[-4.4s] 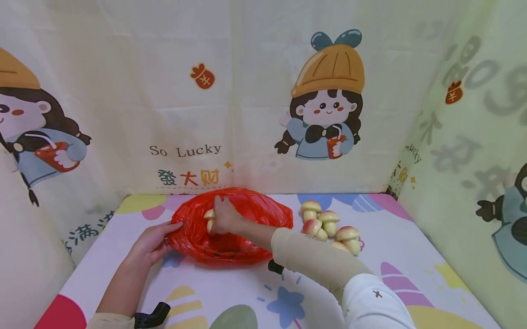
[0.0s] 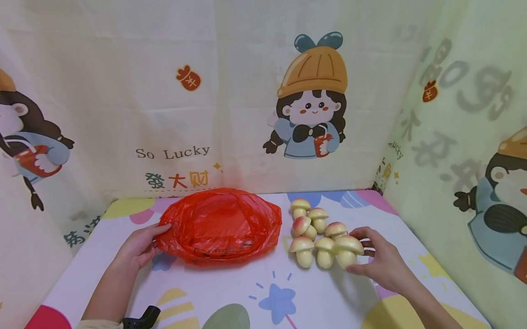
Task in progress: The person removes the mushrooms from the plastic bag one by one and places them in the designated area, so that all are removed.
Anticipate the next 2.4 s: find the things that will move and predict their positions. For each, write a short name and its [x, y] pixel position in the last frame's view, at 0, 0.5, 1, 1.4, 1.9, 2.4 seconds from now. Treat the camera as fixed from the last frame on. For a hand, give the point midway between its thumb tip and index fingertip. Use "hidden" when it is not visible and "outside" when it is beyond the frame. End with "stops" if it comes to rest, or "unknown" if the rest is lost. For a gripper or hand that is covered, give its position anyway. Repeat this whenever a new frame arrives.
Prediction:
cream toy mushroom: [348, 250] [354, 257] [353, 259] stops
right hand: [348, 255] [355, 261] [356, 266] stops

